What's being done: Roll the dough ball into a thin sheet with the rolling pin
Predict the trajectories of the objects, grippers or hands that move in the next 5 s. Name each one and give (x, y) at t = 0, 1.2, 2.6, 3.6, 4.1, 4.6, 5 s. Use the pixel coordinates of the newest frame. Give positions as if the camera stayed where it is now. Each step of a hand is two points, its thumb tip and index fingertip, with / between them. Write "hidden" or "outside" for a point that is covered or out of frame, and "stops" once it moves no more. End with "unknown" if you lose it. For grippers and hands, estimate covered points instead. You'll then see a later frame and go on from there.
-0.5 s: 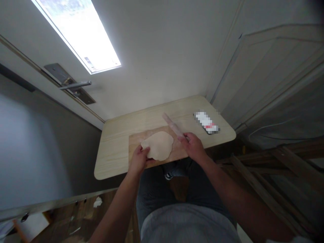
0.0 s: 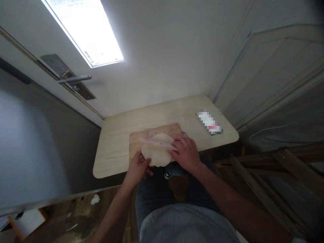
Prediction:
wooden rolling pin: (162, 144) (173, 150) (179, 146) (176, 152) (178, 149) (182, 146) (181, 146)
left hand: (151, 159)/(148, 153) (162, 134)/(163, 130) (168, 124)/(169, 122) (167, 131)/(167, 128) (170, 127)/(171, 124) (174, 121)/(173, 118) (173, 121)/(172, 119)
right hand: (171, 151)/(171, 147) (188, 152)/(188, 145) (193, 147)/(192, 143) (185, 163)/(185, 153) (189, 156)/(189, 147) (193, 147)/(194, 139) (193, 149)/(192, 141)

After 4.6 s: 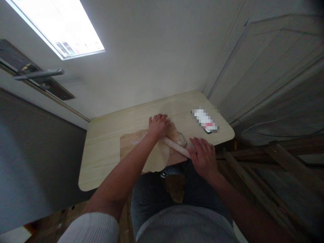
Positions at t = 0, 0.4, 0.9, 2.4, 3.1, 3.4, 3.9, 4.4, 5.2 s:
wooden rolling pin: (178, 148) (177, 148) (172, 154) (177, 151) (181, 149) (180, 150) (173, 154) (182, 148) (174, 148)
left hand: (169, 121)/(167, 117) (167, 121)/(166, 119) (162, 129)/(163, 125) (174, 123)/(174, 119) (177, 118)/(175, 117) (176, 119)/(175, 117) (164, 126)/(164, 121) (158, 153)/(154, 141) (154, 162)/(155, 150)
right hand: (190, 149)/(191, 140) (189, 151)/(188, 142) (179, 168)/(181, 154) (180, 163)/(185, 147) (189, 154)/(192, 144) (186, 157)/(189, 147) (181, 165)/(179, 156) (188, 161)/(189, 153) (185, 158)/(184, 150)

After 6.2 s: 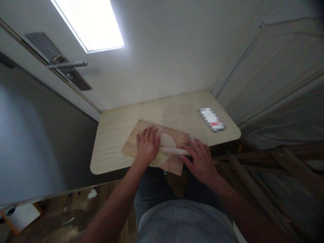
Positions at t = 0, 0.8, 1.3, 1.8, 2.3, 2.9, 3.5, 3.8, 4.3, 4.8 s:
wooden rolling pin: (171, 151) (172, 144) (172, 147) (171, 145) (172, 141) (173, 136) (173, 134) (174, 133) (174, 131) (175, 130)
left hand: (159, 137)/(158, 130) (162, 123)/(162, 122) (163, 134)/(162, 129) (167, 133)/(165, 127) (168, 128)/(168, 123) (169, 122)/(167, 124) (169, 119)/(167, 121) (169, 117)/(167, 121) (169, 113)/(167, 116) (170, 111)/(168, 113)
right hand: (183, 156)/(183, 147) (182, 141)/(185, 133) (181, 149)/(184, 141) (173, 150)/(178, 138) (176, 141)/(179, 132) (176, 134)/(179, 126) (177, 129)/(180, 123) (177, 128)/(180, 122) (178, 124)/(181, 118) (179, 122)/(181, 117)

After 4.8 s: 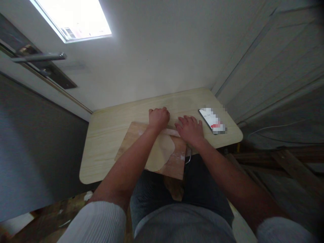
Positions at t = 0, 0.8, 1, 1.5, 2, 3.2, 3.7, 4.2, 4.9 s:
wooden rolling pin: (173, 132) (169, 141) (168, 142) (166, 145) (167, 138) (168, 130) (165, 138) (163, 139) (170, 131)
left hand: (167, 112)/(165, 114) (165, 123)/(163, 126) (163, 128)/(161, 130) (160, 134)/(159, 132) (161, 126)/(160, 127) (162, 115)/(161, 117) (161, 124)/(161, 123) (161, 127)/(161, 124) (169, 114)/(168, 112)
right hand: (177, 124)/(179, 118) (172, 145)/(174, 135) (171, 146)/(173, 136) (169, 152)/(173, 138) (169, 141)/(174, 130) (171, 126)/(175, 120) (164, 145)/(171, 131) (162, 150)/(170, 134) (170, 132)/(175, 122)

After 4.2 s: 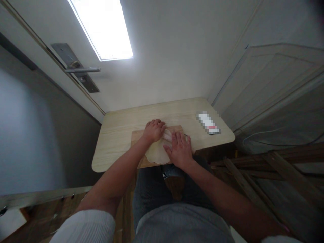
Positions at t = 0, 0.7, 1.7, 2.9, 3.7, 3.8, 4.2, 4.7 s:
wooden rolling pin: (167, 136) (172, 131) (170, 134) (162, 145) (169, 133) (171, 129) (176, 132) (180, 136)
left hand: (165, 126)/(165, 125) (172, 117)/(171, 115) (168, 119)/(168, 119) (147, 157)/(143, 149) (148, 150)/(143, 139) (149, 148)/(145, 145) (151, 146)/(151, 147) (153, 139)/(156, 140)
right hand: (165, 145)/(172, 132) (172, 130)/(177, 123) (170, 135)/(175, 126) (176, 149)/(175, 145) (179, 138)/(177, 135) (179, 134)/(178, 131) (184, 137)/(183, 134) (189, 144)/(187, 141)

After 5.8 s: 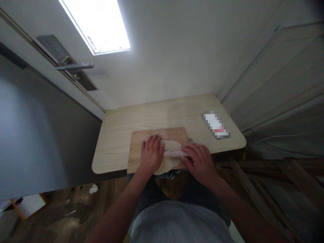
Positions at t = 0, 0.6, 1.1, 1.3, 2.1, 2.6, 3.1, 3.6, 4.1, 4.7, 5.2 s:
wooden rolling pin: (173, 154) (172, 149) (171, 144) (171, 142) (173, 151) (172, 143) (171, 141) (171, 139) (170, 136) (170, 134) (172, 141)
left hand: (163, 145)/(163, 138) (162, 139)/(164, 132) (162, 130)/(162, 127) (161, 128)/(162, 126) (165, 149)/(164, 140) (167, 137)/(164, 129) (167, 132)/(164, 130) (166, 128)/(163, 130) (165, 124)/(162, 127) (165, 121)/(162, 124) (169, 138)/(166, 131)
right hand: (183, 158)/(182, 150) (181, 146)/(182, 135) (180, 136)/(182, 129) (179, 133)/(181, 126) (181, 151)/(184, 142) (178, 140)/(180, 132) (177, 134)/(178, 126) (176, 129)/(177, 123) (176, 126)/(176, 120) (175, 123)/(176, 118) (177, 143)/(180, 133)

